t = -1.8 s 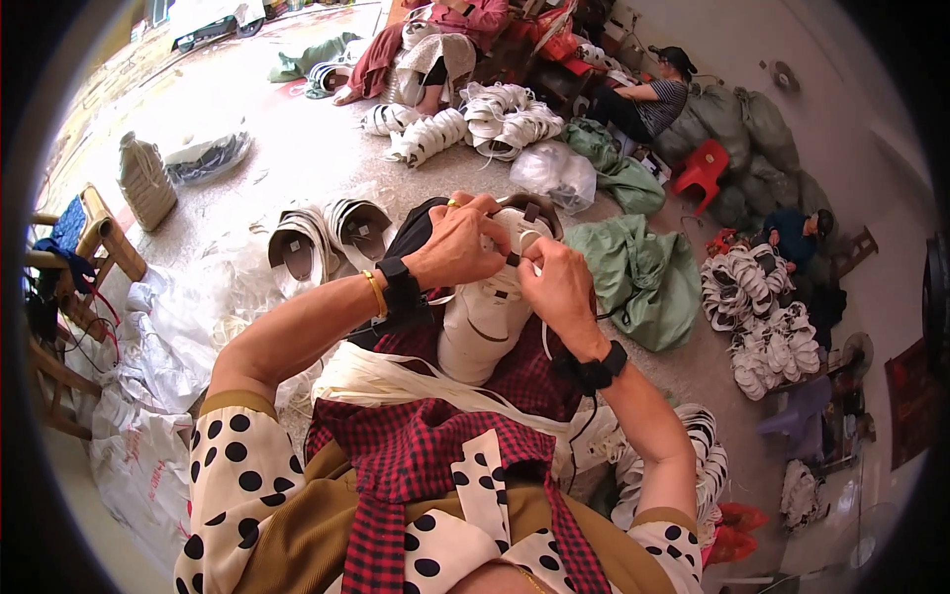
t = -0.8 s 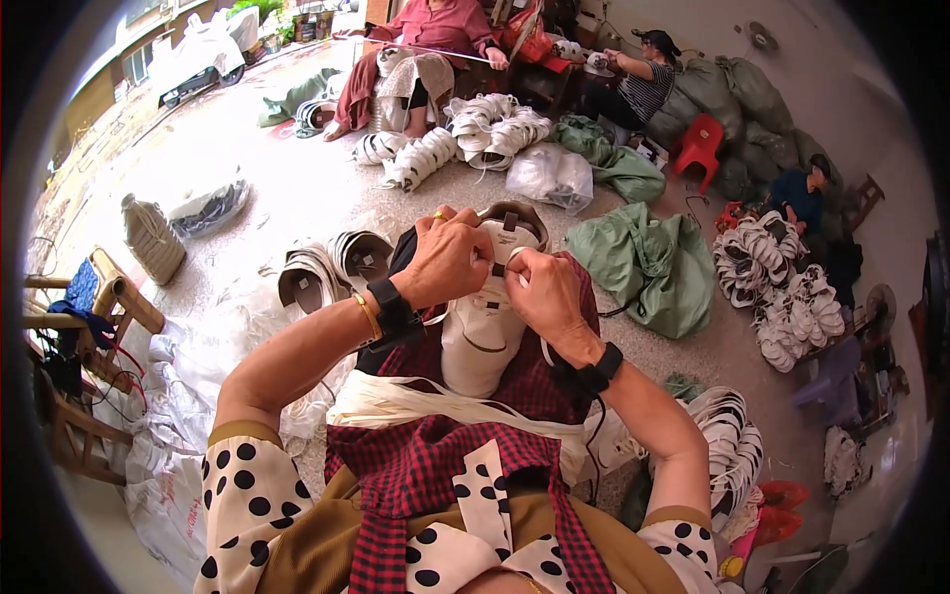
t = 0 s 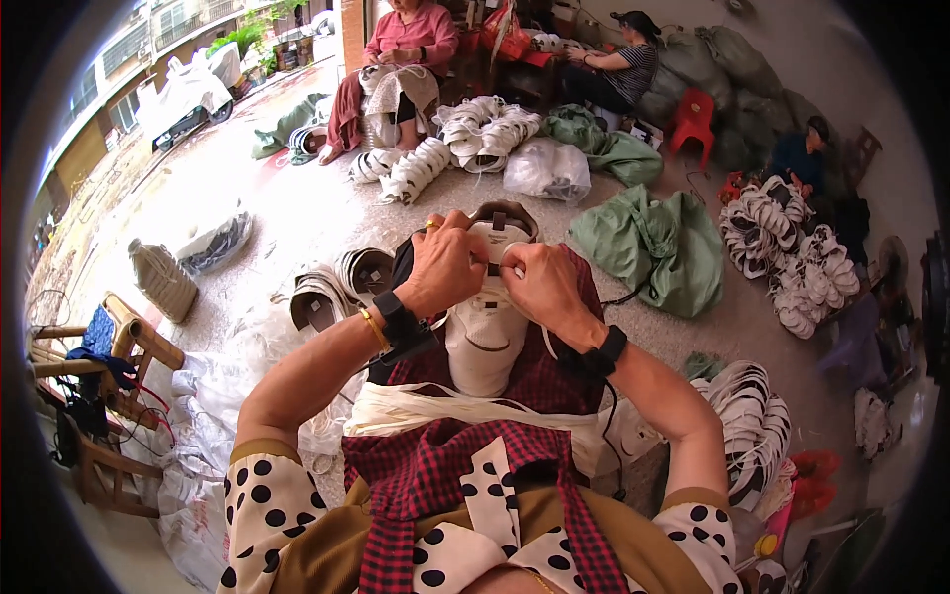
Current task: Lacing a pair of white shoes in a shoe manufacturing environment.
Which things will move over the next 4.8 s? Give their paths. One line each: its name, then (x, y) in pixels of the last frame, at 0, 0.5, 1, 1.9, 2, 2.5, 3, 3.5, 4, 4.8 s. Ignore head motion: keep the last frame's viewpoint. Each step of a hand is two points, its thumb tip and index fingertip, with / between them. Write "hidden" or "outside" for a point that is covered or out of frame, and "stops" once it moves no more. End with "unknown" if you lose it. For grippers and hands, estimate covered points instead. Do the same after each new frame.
left hand: (474, 267)/(478, 262) (358, 243)/(360, 239) (256, 224)/(259, 211) (455, 301)/(464, 286) (455, 298)/(462, 286) (457, 288)/(457, 265) (455, 269)/(461, 246) (474, 266)/(468, 260) (467, 247)/(452, 263) (428, 273)/(431, 263)
right hand: (508, 268)/(509, 267) (514, 255)/(511, 243) (658, 245)/(664, 233) (522, 241)/(534, 279) (521, 242)/(531, 281) (551, 228)/(549, 249) (515, 283)/(517, 269) (516, 271)/(525, 275) (514, 266)/(530, 268) (601, 280)/(599, 271)

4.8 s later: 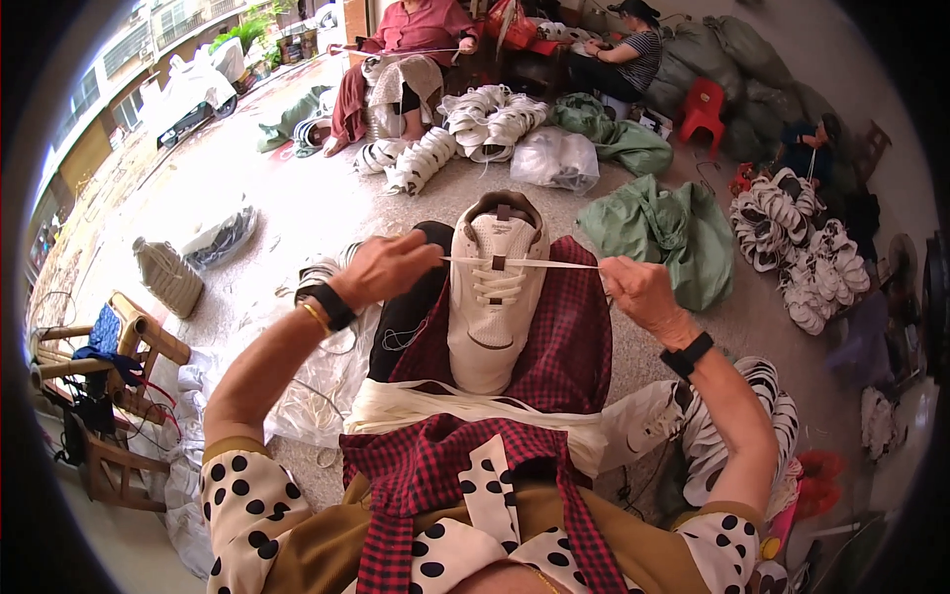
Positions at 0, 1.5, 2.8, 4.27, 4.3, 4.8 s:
left hand: (429, 266)/(431, 256) (457, 259)/(462, 248) (448, 254)/(470, 257) (567, 111)/(574, 147) (569, 111)/(575, 147) (377, 222)/(380, 217)
right hand: (608, 274)/(605, 264) (541, 269)/(543, 266) (544, 254)/(533, 252) (532, 231)/(519, 209) (526, 240)/(512, 220) (615, 247)/(618, 243)

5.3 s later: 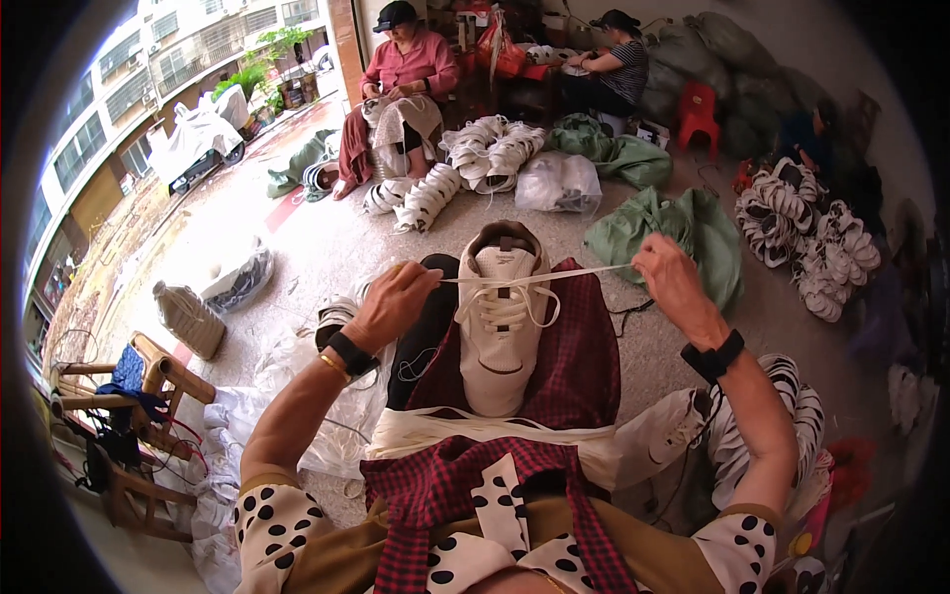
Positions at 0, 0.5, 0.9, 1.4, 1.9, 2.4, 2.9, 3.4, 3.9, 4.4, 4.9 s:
white sneaker upper: (502, 318) (502, 318) (502, 318) (502, 318) (502, 318) (499, 324) (501, 325) (499, 320) (596, 221) (626, 269) (510, 293)
flat white shoelace: (503, 297) (502, 298) (501, 300) (505, 301) (508, 301) (504, 305) (515, 305) (503, 299) (588, 264) (672, 229) (531, 268)
white sneaker upper: hidden hidden hidden hidden hidden hidden hidden hidden (502, 327) (507, 315) (348, 242)
left hand: (426, 292)/(436, 275) (399, 268)/(403, 263) (456, 268)/(457, 267) (460, 277)/(458, 276) (472, 278)/(475, 263) (462, 281)/(468, 269) (519, 269)/(518, 265) (460, 250)/(457, 237) (454, 261)/(457, 256) (496, 236)/(498, 233) (288, 230)/(291, 205)
right hand: (639, 266)/(640, 263) (552, 269)/(555, 268) (550, 277)/(555, 277) (545, 279)/(537, 264) (550, 248)/(533, 247) (491, 263)/(492, 252) (543, 282)/(539, 262) (512, 253)/(512, 244) (625, 184)/(599, 188) (650, 224)/(623, 227) (531, 212)/(535, 219)

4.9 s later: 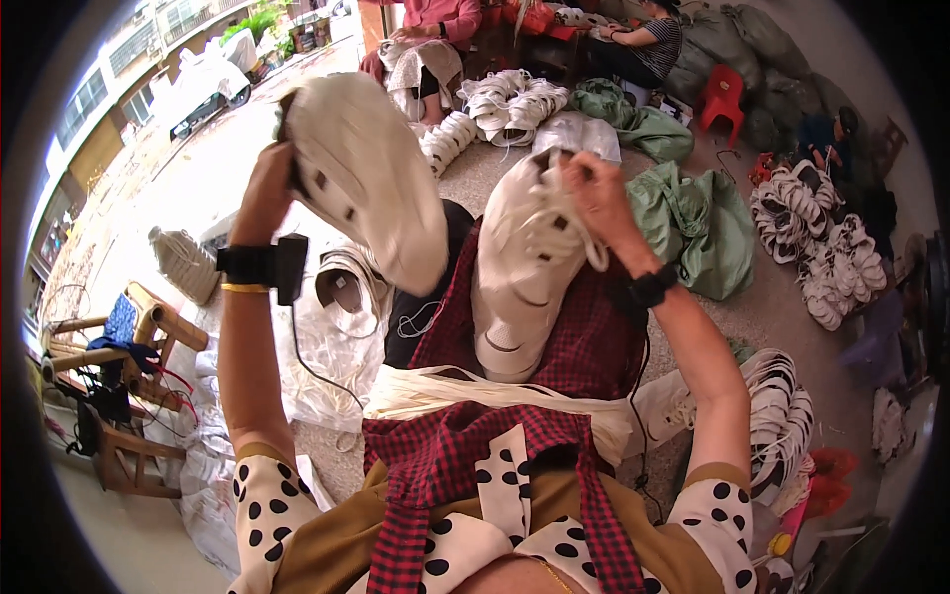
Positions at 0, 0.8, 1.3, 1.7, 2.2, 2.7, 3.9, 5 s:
white sneaker upper: (361, 181) (528, 257) (525, 262) (531, 261) (520, 272) (523, 264) stops
flat white shoelace: hidden hidden hidden hidden hidden hidden (632, 350) (509, 234)
left hand: (295, 167)/(300, 141) (525, 185)/(505, 191) (528, 196)/(514, 173) (549, 205)/(531, 187) (525, 199)/(515, 196) (481, 275)/(481, 273) (536, 326)/(545, 322) (172, 104)/(194, 83)
right hand: (562, 167)/(564, 175) (557, 226)/(565, 200) (550, 205)/(562, 203) (570, 212)/(583, 215) (540, 220)/(562, 211) (562, 399)/(568, 392) (705, 323)/(693, 317) (670, 359)/(666, 358)

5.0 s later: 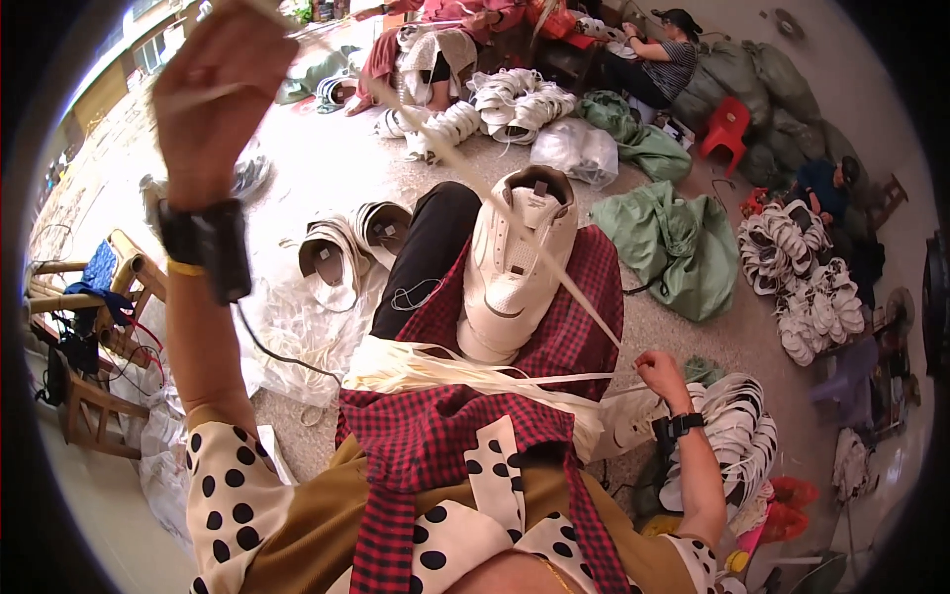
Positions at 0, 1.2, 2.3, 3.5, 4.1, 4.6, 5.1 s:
flat white shoelace: (512, 223) (524, 297) (520, 278) (494, 266) (504, 270) (506, 269) (530, 272)
left hand: (207, 33)/(233, 17) (524, 300)/(512, 297) (496, 287)/(512, 275) (361, 230)/(360, 231) (408, 245)/(421, 216) (366, 237)/(382, 226) (113, 231)/(116, 222)
right hand: (644, 369)/(640, 367) (533, 297)/(532, 295) (528, 285)/(539, 277) (535, 283)/(538, 265) (554, 288)/(555, 273) (588, 296)/(588, 290) (798, 364)/(798, 361)

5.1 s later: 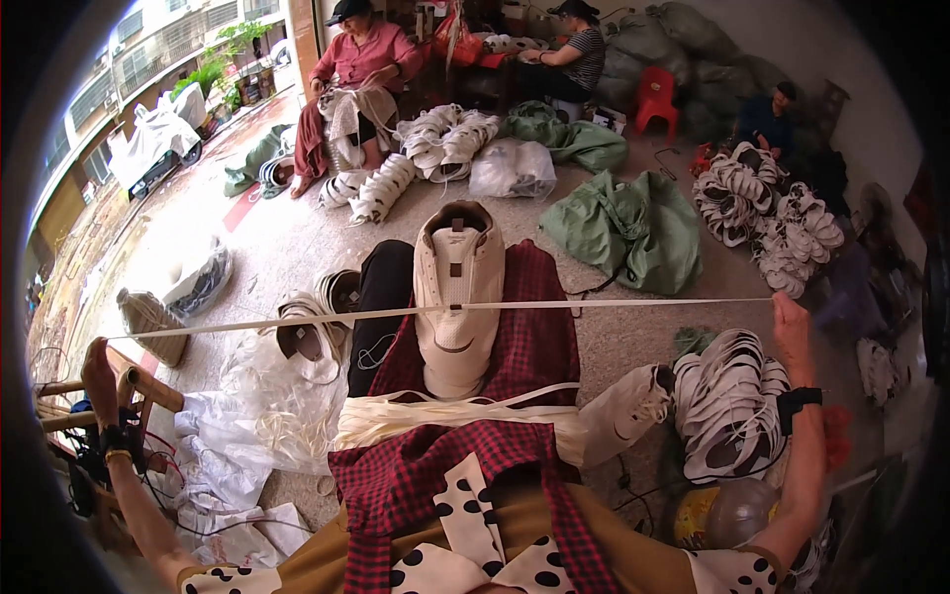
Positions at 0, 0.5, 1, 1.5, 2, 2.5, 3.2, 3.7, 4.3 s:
white sneaker upper: (456, 294) (456, 294) (456, 294) (456, 294) (456, 294) (455, 293) (454, 299) (457, 315) (452, 306)
flat white shoelace: (456, 306) (447, 310) (457, 307) (458, 307) (458, 307) (458, 306) (465, 306) (481, 310) (478, 302)
left hand: (104, 349)/(105, 340) (104, 361)/(99, 351) (418, 287)/(430, 278) (427, 310)/(427, 304) (427, 306)/(429, 302) (425, 306)/(445, 286) (424, 299)/(430, 297) (457, 302)/(444, 285) (453, 243)/(463, 245)
right hand: (777, 302)/(777, 299) (816, 313)/(821, 296) (490, 290)/(497, 288) (487, 305)/(493, 303) (483, 308)/(489, 303) (492, 299)/(470, 275) (496, 299)/(486, 297) (475, 293)/(486, 286) (473, 261)/(472, 263)

